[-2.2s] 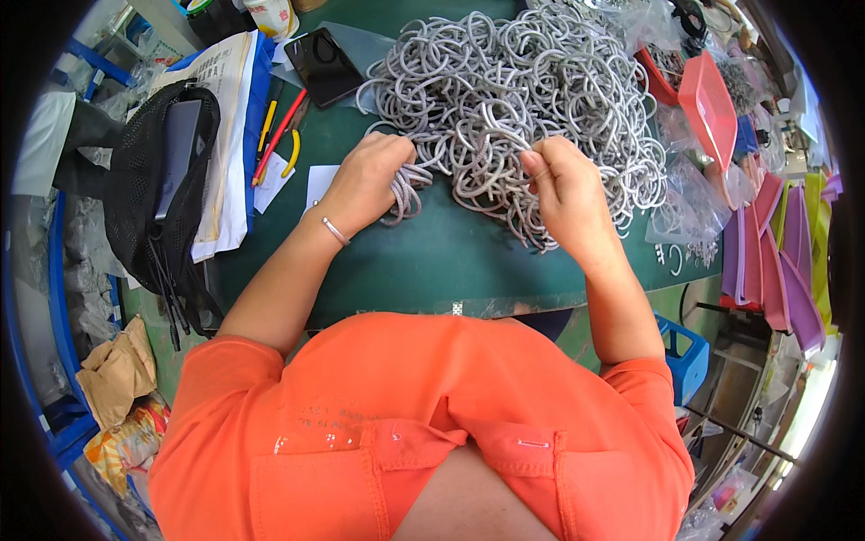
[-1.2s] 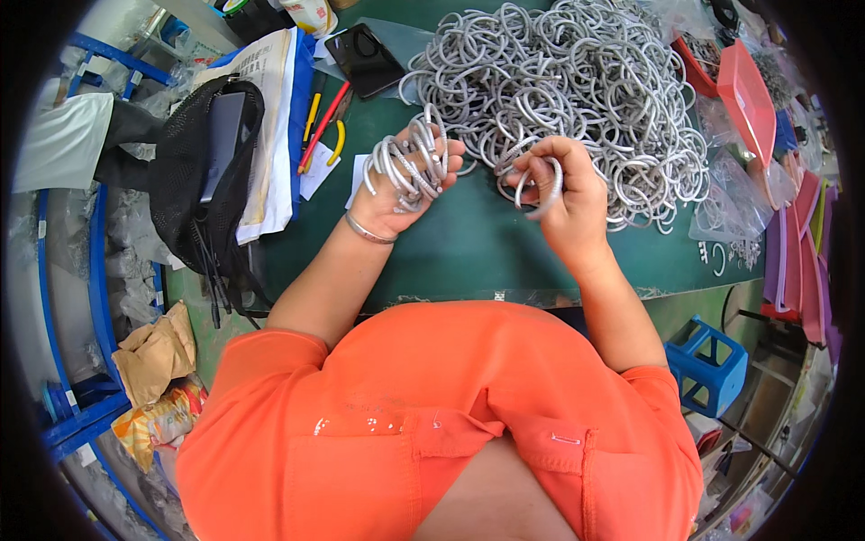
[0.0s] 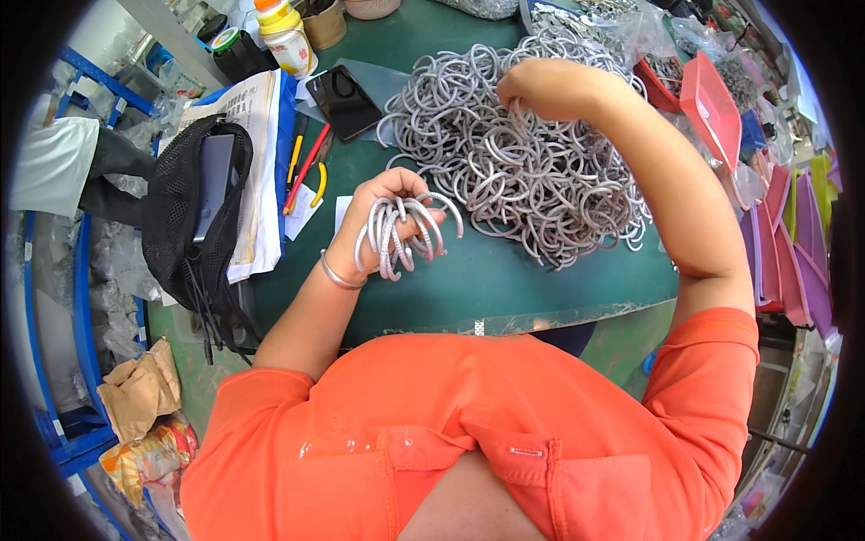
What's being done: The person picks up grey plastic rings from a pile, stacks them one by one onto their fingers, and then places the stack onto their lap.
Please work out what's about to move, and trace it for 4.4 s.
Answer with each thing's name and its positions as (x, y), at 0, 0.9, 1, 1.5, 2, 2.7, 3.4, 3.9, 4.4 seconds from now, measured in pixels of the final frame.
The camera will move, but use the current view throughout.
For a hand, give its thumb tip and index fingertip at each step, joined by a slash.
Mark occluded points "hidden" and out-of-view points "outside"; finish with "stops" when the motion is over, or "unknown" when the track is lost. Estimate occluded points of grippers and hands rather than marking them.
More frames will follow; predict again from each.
bunch of grey plastic rings: (403, 231) (409, 237) (409, 239) (415, 244) (416, 238) (425, 235) (444, 235) (490, 308) (597, 364)
small bunch of grey plastic rings: hidden (667, 148) (693, 154) (604, 90) (644, 109) (667, 107) (520, 258) (522, 310) hidden
left hand: (439, 216)/(426, 197) (438, 220)/(426, 209) (442, 225)/(431, 211) (443, 236)/(434, 214) (447, 231)/(436, 210) (455, 228)/(444, 207) (483, 212)/(490, 199) (493, 294)/(526, 261) (497, 301)/(503, 297)
right hand: (531, 104)/(515, 105) (668, 130)/(649, 122) (687, 120)/(676, 104) (593, 75)/(600, 78) (634, 87)/(634, 86) (658, 94)/(649, 97) (504, 199)/(473, 166) (514, 269)/(459, 279) (620, 359)/(598, 324)

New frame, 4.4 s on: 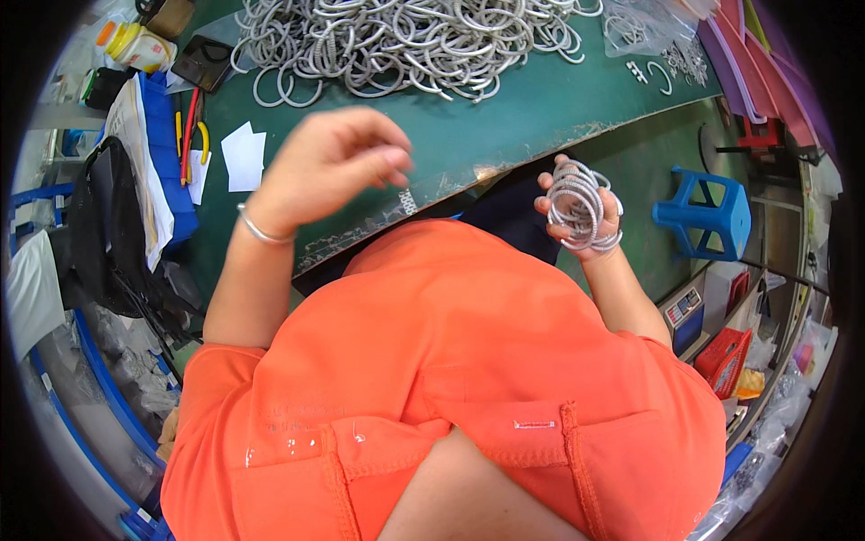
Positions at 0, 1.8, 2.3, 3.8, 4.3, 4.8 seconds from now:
bunch of grey plastic rings: (581, 204) (488, 195) hidden hidden hidden hidden
stack of grey plastic rings: hidden hidden hidden (278, 86) (272, 67) (261, 79)
left hand: (396, 157)/(406, 150) (466, 181)/(465, 152) (465, 190)/(469, 165) (281, 98)/(258, 103) (249, 63)/(251, 53) (235, 75)/(244, 68)
right hand: (607, 189)/(563, 156) (487, 161)/(471, 167) (479, 179)/(478, 181) (344, 36)/(331, 34) outside outside/(329, 0)

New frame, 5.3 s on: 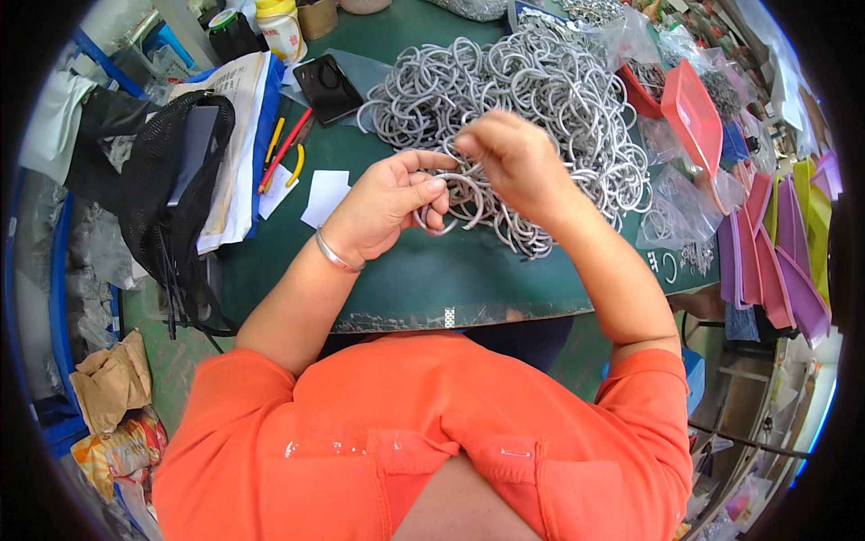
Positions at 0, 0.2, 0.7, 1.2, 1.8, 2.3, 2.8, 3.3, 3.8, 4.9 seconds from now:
stack of grey plastic rings: (439, 203) (429, 192) (429, 195) (420, 200) (419, 192) (421, 176) (401, 178) (392, 188) (396, 186) (402, 174)
left hand: (443, 182)/(451, 162) (436, 175)/(444, 158) (434, 181)/(447, 163) (424, 183)/(437, 169) (426, 179)/(434, 163) (425, 168)/(424, 137) (397, 166)/(389, 145) (390, 164)/(389, 141) (399, 169)/(399, 145) (412, 161)/(405, 134)
right hand: (465, 145)/(471, 145) (490, 122)/(481, 114) (506, 130)/(505, 126) (542, 94)/(539, 92) (527, 131)/(524, 129) (527, 119)/(522, 122) (448, 182)/(449, 173) (513, 81)/(516, 100) (504, 113)/(508, 113) (471, 122)/(474, 130)

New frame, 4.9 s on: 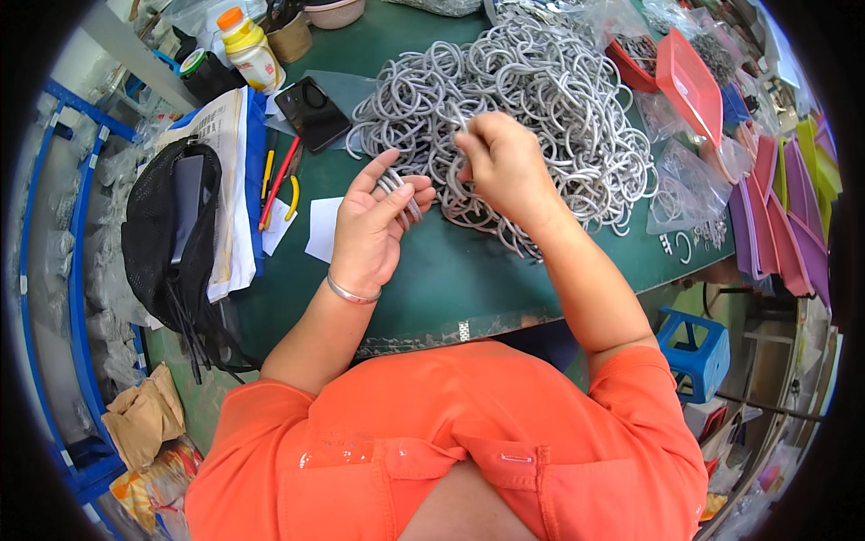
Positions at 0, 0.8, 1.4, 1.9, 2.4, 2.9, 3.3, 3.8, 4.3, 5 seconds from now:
stack of grey plastic rings: (399, 197) (416, 196) (423, 195) (426, 199) (432, 195) (435, 191) (438, 198) (429, 203) (431, 207) (430, 212)
left hand: (406, 185)/(396, 154) (413, 176)/(412, 148) (419, 182)/(418, 153) (424, 185)/(424, 155) (430, 181)/(431, 153) (434, 180)/(437, 152) (436, 185)/(439, 156) (429, 181)/(425, 157) (406, 183)/(416, 159) (431, 196)/(423, 166)
right hand: (461, 134)/(467, 141) (609, 56)/(615, 66) (585, 45)/(605, 62) (612, 51)/(612, 41) (576, 76)/(579, 70) (645, 71)/(636, 82) (612, 113)/(616, 117) (460, 213)/(455, 206) (511, 162)/(516, 159) (493, 141)/(499, 135)

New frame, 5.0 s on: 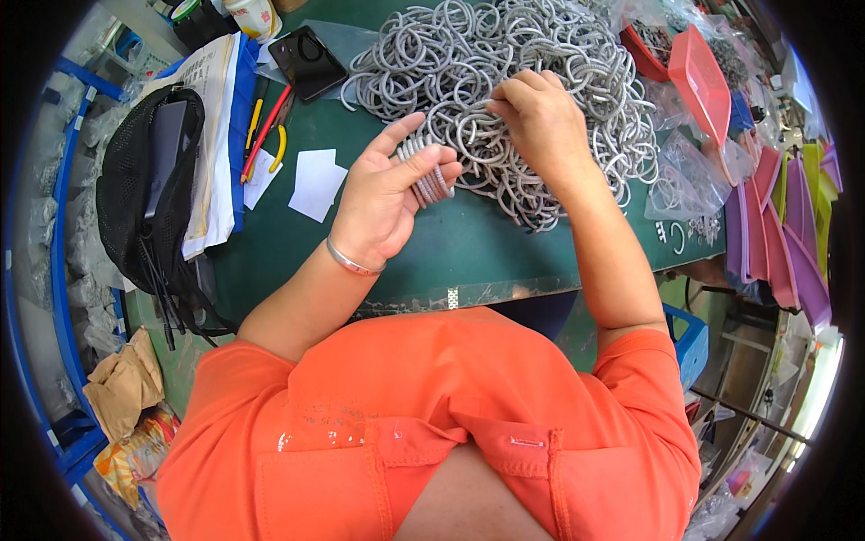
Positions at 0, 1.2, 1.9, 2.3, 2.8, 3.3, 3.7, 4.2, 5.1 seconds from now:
stack of grey plastic rings: (426, 168) (408, 157) (418, 151) (404, 143) (416, 143) (428, 165) (411, 132) (431, 159) (498, 231)
left hand: (430, 150)/(421, 119) (410, 144)/(408, 122) (419, 128)/(417, 102) (437, 158)/(393, 87) (442, 179)/(452, 136) (451, 208)/(483, 214) (439, 151)/(389, 83) (455, 187)/(443, 116) (493, 223)/(515, 141)
right hand: (499, 101)/(505, 95) (530, 76)/(540, 86) (452, 150)/(447, 126) (480, 114)/(477, 103) (483, 81)/(483, 84) (459, 91)/(456, 86) (476, 104)/(472, 89) (507, 166)/(473, 123) (517, 195)/(478, 178)

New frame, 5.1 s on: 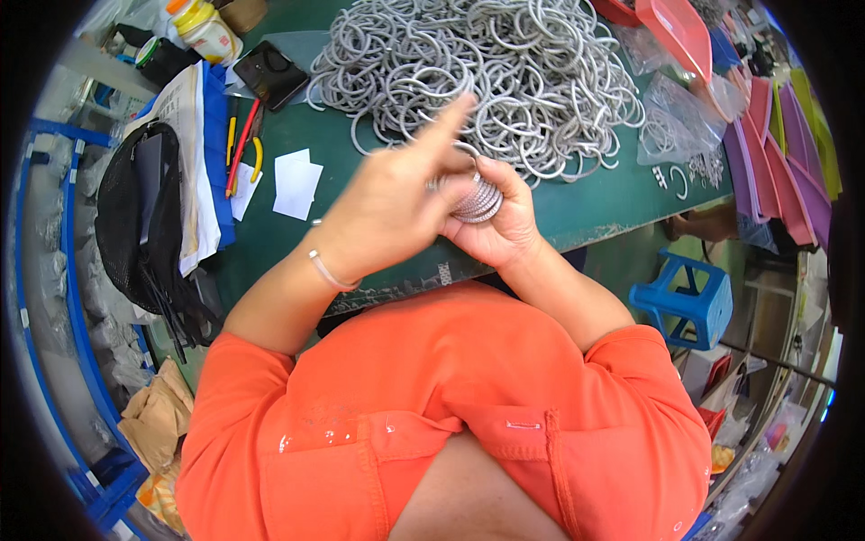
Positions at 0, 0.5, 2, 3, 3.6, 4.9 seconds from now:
stack of grey plastic rings: (470, 196) (592, 274) (512, 280) hidden hidden hidden
grey plastic open ring: (376, 133) (376, 133) (376, 133) (376, 133) (456, 197) (498, 221)
grey plastic open ring: hidden hidden hidden hidden (675, 153) (506, 207)
left hand: (460, 188)/(465, 101) (395, 131)/(391, 94) (463, 279)/(466, 247) (482, 293)/(492, 265) (442, 188)/(446, 153) (492, 222)/(487, 193)
right hand: (485, 157)/(443, 148) (628, 278)/(598, 237) (524, 263)/(500, 259) (558, 218)/(559, 203) (664, 167)/(662, 166) (504, 206)/(498, 214)

